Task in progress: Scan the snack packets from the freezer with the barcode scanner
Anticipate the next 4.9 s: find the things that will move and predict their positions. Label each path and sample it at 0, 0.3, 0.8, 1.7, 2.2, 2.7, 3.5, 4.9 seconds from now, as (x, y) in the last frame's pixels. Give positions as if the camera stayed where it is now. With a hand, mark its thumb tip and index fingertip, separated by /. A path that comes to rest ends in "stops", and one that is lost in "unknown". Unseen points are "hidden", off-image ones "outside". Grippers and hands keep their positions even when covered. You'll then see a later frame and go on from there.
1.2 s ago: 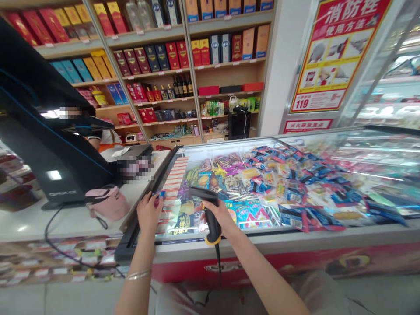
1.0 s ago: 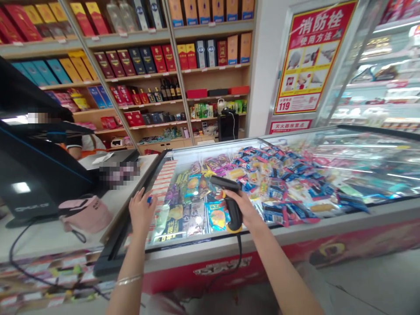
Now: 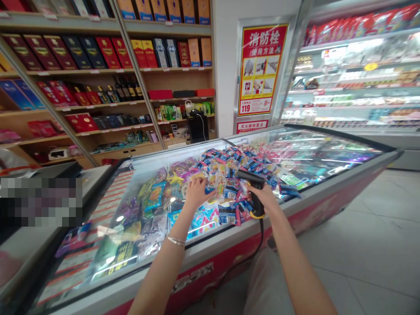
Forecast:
black and yellow barcode scanner: (255, 188) (252, 189) (247, 187) (236, 192) (236, 192) (236, 192) (228, 190) (133, 222)
blue and pink snack packet: (206, 186) (205, 186) (194, 176) (199, 183) (199, 184) (198, 183) (180, 177) (91, 224)
left hand: (215, 190)/(208, 179) (208, 192)/(208, 179) (191, 174)/(194, 169) (197, 178)/(200, 176) (199, 181)/(201, 178) (198, 181)/(199, 177) (182, 181)/(183, 175) (91, 225)/(93, 215)
right hand: (244, 185)/(247, 185) (241, 186)/(245, 186) (237, 186)/(241, 188) (229, 195)/(232, 200) (230, 196)/(231, 197) (231, 196)/(233, 198) (219, 194)/(224, 199) (124, 227)/(127, 227)

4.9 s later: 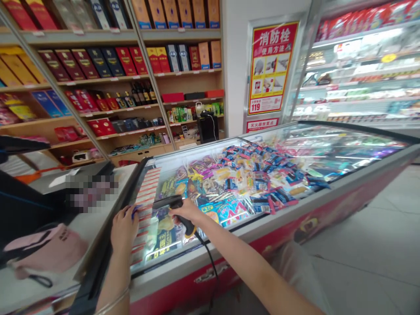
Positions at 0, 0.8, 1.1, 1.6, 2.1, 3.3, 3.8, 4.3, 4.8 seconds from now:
black and yellow barcode scanner: (176, 210) (251, 165) (269, 166) (266, 171) (264, 172) (251, 177) (251, 175) (257, 172) (227, 184)
blue and pink snack packet: (136, 213) (127, 217) (127, 217) (127, 217) (127, 217) (127, 217) (127, 217) (127, 217) hidden
clear snack packet with yellow filling and blue label: hidden hidden (227, 174) (224, 174) (225, 171) (221, 164) (220, 164) (203, 171) (179, 184)
left hand: (136, 213)/(135, 205) (215, 174)/(213, 169) (231, 177)/(225, 173) (224, 180)/(225, 174) (231, 173)/(222, 162) (226, 164)/(212, 156) (225, 165)/(212, 157) (207, 174)/(202, 165) unknown
right hand: (169, 214)/(172, 214) (243, 165)/(245, 165) (260, 164)/(263, 165) (259, 170)/(260, 173) (256, 171)/(258, 173) (251, 182)/(253, 182) (250, 181)/(253, 182) (251, 178)/(256, 179) unknown

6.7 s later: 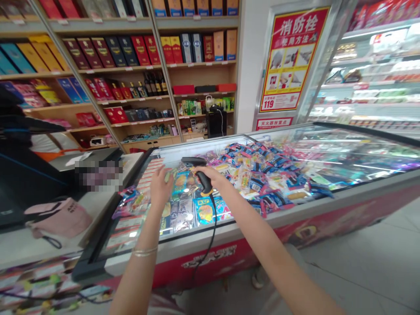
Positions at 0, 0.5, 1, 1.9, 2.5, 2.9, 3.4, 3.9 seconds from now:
black and yellow barcode scanner: (199, 170) (250, 162) (252, 162) (245, 166) (242, 169) (241, 169) (242, 169) (246, 166)
blue and pink snack packet: hidden hidden (226, 175) (219, 166) (218, 168) stops
left hand: (172, 175)/(172, 170) (223, 176)/(222, 173) (230, 186)/(223, 169) (220, 167)/(219, 161) (221, 174)/(219, 163) (219, 177)/(220, 166) stops
right hand: (192, 170)/(195, 173) (243, 161)/(245, 163) (246, 161)/(247, 162) (242, 171)/(247, 174) (242, 174)/(247, 176) (244, 175)/(247, 176) (244, 175)/(248, 176) (245, 170)/(248, 174)

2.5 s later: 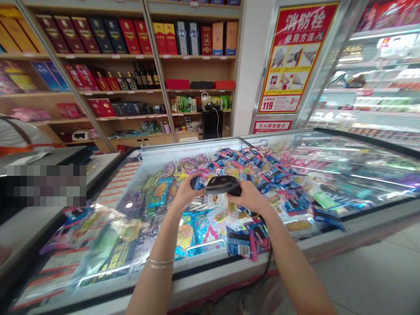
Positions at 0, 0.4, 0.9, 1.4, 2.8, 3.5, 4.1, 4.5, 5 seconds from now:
black and yellow barcode scanner: (228, 187) (228, 188) (228, 188) (234, 184) (134, 225) (137, 223) (193, 179) (238, 173) (238, 178)
blue and pink snack packet: (199, 184) (198, 187) (198, 186) (200, 187) (88, 208) (92, 209) (80, 220) stops
left hand: (203, 190)/(201, 175) (199, 195)/(203, 180) (199, 195)/(202, 179) (201, 196)/(204, 180) (88, 203)/(91, 197) (92, 203)/(97, 202) (153, 178)/(154, 171) (198, 182)/(202, 171) (204, 187)/(205, 176)
right hand: (228, 195)/(233, 198) (230, 196)/(234, 197) (231, 196)/(235, 198) (232, 189)/(236, 195) (123, 226)/(126, 226) (129, 223)/(128, 225) (184, 178)/(187, 180) (230, 170)/(233, 172) (230, 177)/(232, 179)

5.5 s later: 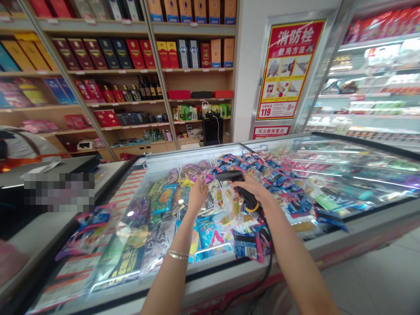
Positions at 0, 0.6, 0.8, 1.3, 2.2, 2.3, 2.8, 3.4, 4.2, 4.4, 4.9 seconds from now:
black and yellow barcode scanner: (238, 185) (232, 187) (232, 185) (234, 185) (170, 197) (157, 202) (136, 219) (137, 219) (208, 178) (234, 177) (245, 182)
clear pink-edged snack packet: (204, 180) (204, 182) (205, 182) (205, 181) (112, 196) (99, 204) (85, 221) (90, 220) (89, 229) stops
left hand: (206, 186)/(204, 178) (207, 186)/(205, 175) (207, 186)/(205, 175) (207, 186)/(206, 174) (131, 197)/(126, 195) (112, 201)/(108, 201) (91, 217)/(86, 215) (91, 219)/(88, 217) (137, 187)/(131, 177) (182, 178)/(179, 168) (220, 191)/(213, 185)
right hand: (231, 185)/(233, 185) (225, 188)/(227, 190) (225, 186)/(227, 187) (226, 185)/(228, 185) (160, 197)/(164, 197) (148, 203)/(151, 202) (127, 217)/(128, 220) (130, 218)/(130, 221) (203, 176)/(204, 177) (227, 175)/(229, 177) (238, 180)/(240, 181)

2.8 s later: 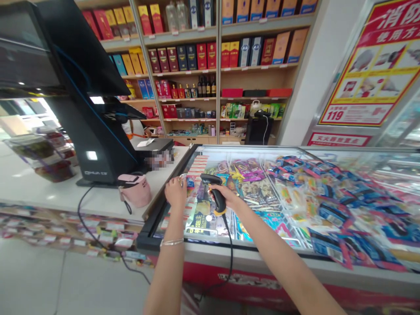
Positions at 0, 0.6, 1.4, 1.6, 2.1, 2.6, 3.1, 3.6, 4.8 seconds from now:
black and yellow barcode scanner: (215, 190) (216, 190) (292, 170) (321, 175) (325, 184) (325, 185) (323, 188) (319, 193) (323, 195)
clear snack packet with yellow filling: hidden hidden hidden hidden (285, 189) (284, 190) (264, 172) (265, 168) hidden
left hand: (184, 180)/(179, 178) (184, 181)/(179, 180) (222, 165)/(217, 156) (258, 166)/(254, 157) (287, 188)/(277, 180) (289, 194)/(275, 184) (267, 176)/(258, 168) (264, 169)/(257, 163) unknown
right hand: (209, 187)/(211, 189) (210, 188)/(211, 190) (285, 168)/(287, 169) (312, 172)/(313, 174) (316, 180)/(318, 182) (317, 181)/(318, 184) (317, 182)/(312, 184) (312, 189)/(310, 191) (316, 191)/(314, 196)

